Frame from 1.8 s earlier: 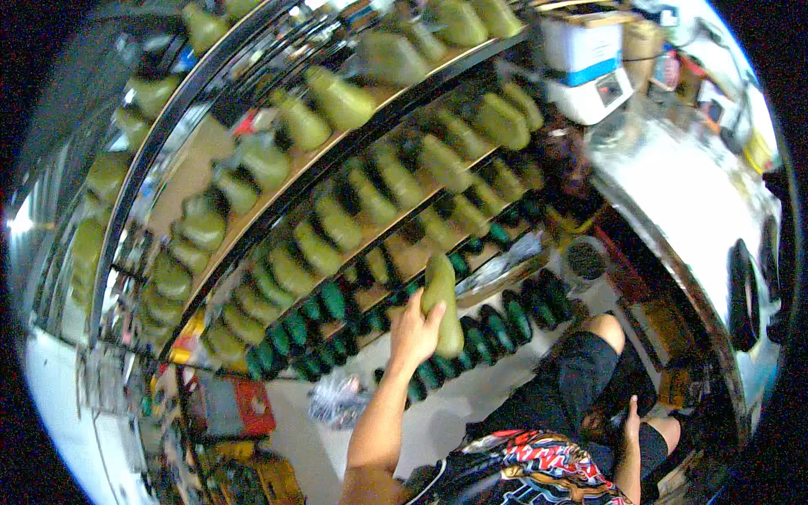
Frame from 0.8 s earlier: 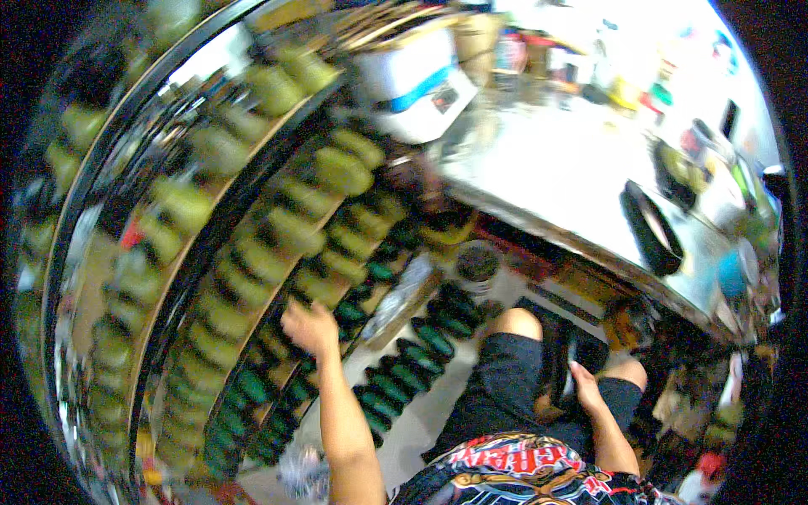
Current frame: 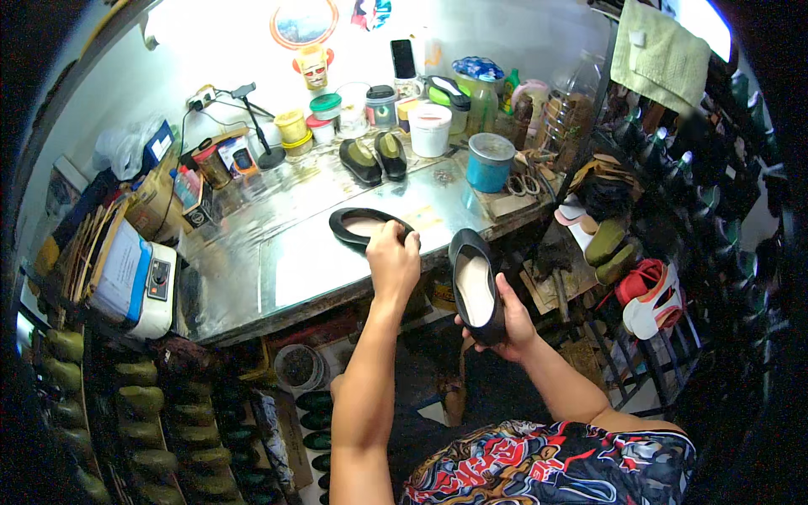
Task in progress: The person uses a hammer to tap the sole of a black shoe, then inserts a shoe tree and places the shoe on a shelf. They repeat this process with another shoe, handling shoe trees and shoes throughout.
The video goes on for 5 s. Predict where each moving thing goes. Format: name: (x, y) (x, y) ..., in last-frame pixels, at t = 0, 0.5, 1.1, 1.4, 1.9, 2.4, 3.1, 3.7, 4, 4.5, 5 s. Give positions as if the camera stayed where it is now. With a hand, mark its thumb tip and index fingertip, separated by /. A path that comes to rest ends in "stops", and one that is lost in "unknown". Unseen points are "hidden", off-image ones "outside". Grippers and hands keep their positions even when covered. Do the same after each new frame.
black flat shoe: (476, 285) (421, 273) hidden hidden hidden hidden hidden hidden hidden hidden hidden
black flat shoe: (367, 229) (409, 281) hidden hidden hidden hidden hidden hidden hidden hidden hidden
olive green shoe last: outside outside outside outside outside outside (326, 502) (347, 400) (343, 402) (374, 412) outside
black flat shoe: outside outside outside outside outside outside (342, 482) (353, 372) (356, 375) (351, 360) (381, 222)
left hand: (414, 233)/(404, 231) (463, 365)/(427, 337) unknown
right hand: (504, 271)/(462, 293) (461, 283)/(411, 291) (427, 374)/(427, 369) (432, 368)/(431, 369) (436, 371)/(436, 370) (435, 369)/(431, 367) (395, 442)/(385, 433) (365, 409)/(365, 362) (367, 415)/(366, 364) (366, 378)/(367, 345) (398, 193)/(399, 197)

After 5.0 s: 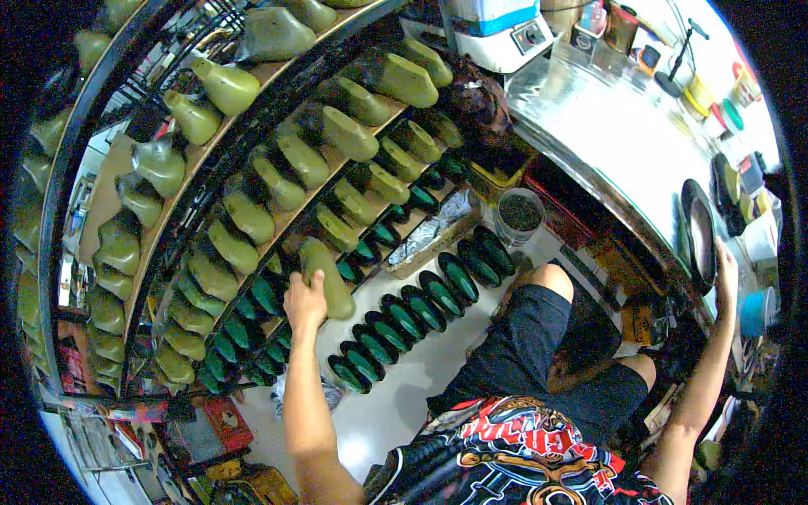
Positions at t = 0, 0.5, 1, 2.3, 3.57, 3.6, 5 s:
olive green shoe last: (327, 278) (311, 254) stops
black flat shoe: (698, 235) (699, 242) (699, 242) (699, 242) (699, 242) (699, 242) (706, 178)
olive green shoe last: (274, 264) hidden hidden (559, 302) hidden hidden hidden
black flat shoe: (279, 274) (325, 302) (377, 331) (599, 287) (683, 364) (687, 364) (772, 203)
left hand: (320, 273)/(302, 279) (280, 242)/(279, 255) (355, 342)/(364, 341) (549, 268)/(551, 273) (437, 242)/(427, 232) (491, 247)/(484, 233) (631, 361)/(653, 290)
right hand: (722, 238)/(714, 238) (742, 331)/(743, 317) (586, 358)/(583, 347) (569, 311)/(606, 286) (682, 380)/(664, 363) (689, 383)/(672, 361) (618, 338)/(620, 329)

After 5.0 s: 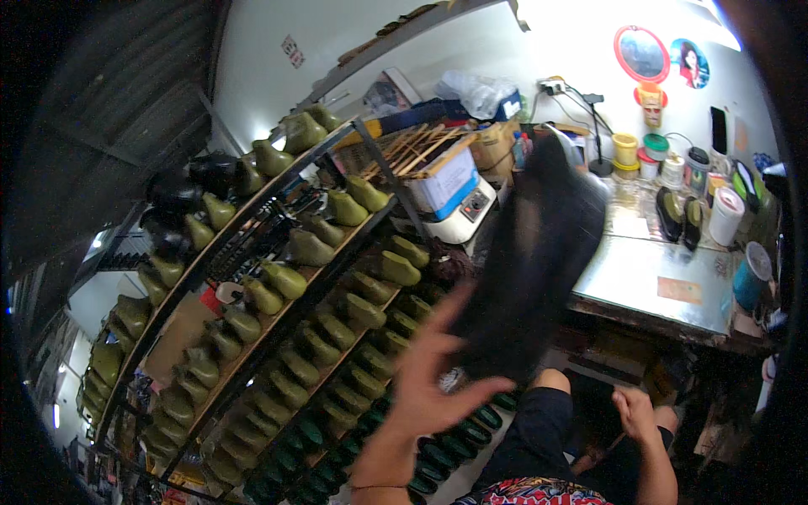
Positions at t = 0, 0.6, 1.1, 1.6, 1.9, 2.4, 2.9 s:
black flat shoe: (508, 271) (118, 245) (118, 258) hidden hidden hidden hidden
black flat shoe: (555, 246) (133, 242) (133, 253) hidden hidden hidden hidden
left hand: (509, 381)/(476, 338) (127, 233)/(109, 246) (126, 256)/(106, 267) unknown
right hand: (615, 399)/(618, 392) (609, 426)/(613, 428) (609, 430)/(614, 430) (649, 422)/(652, 416) (637, 433)/(639, 429) (634, 430)/(638, 426) (616, 440)/(618, 437)

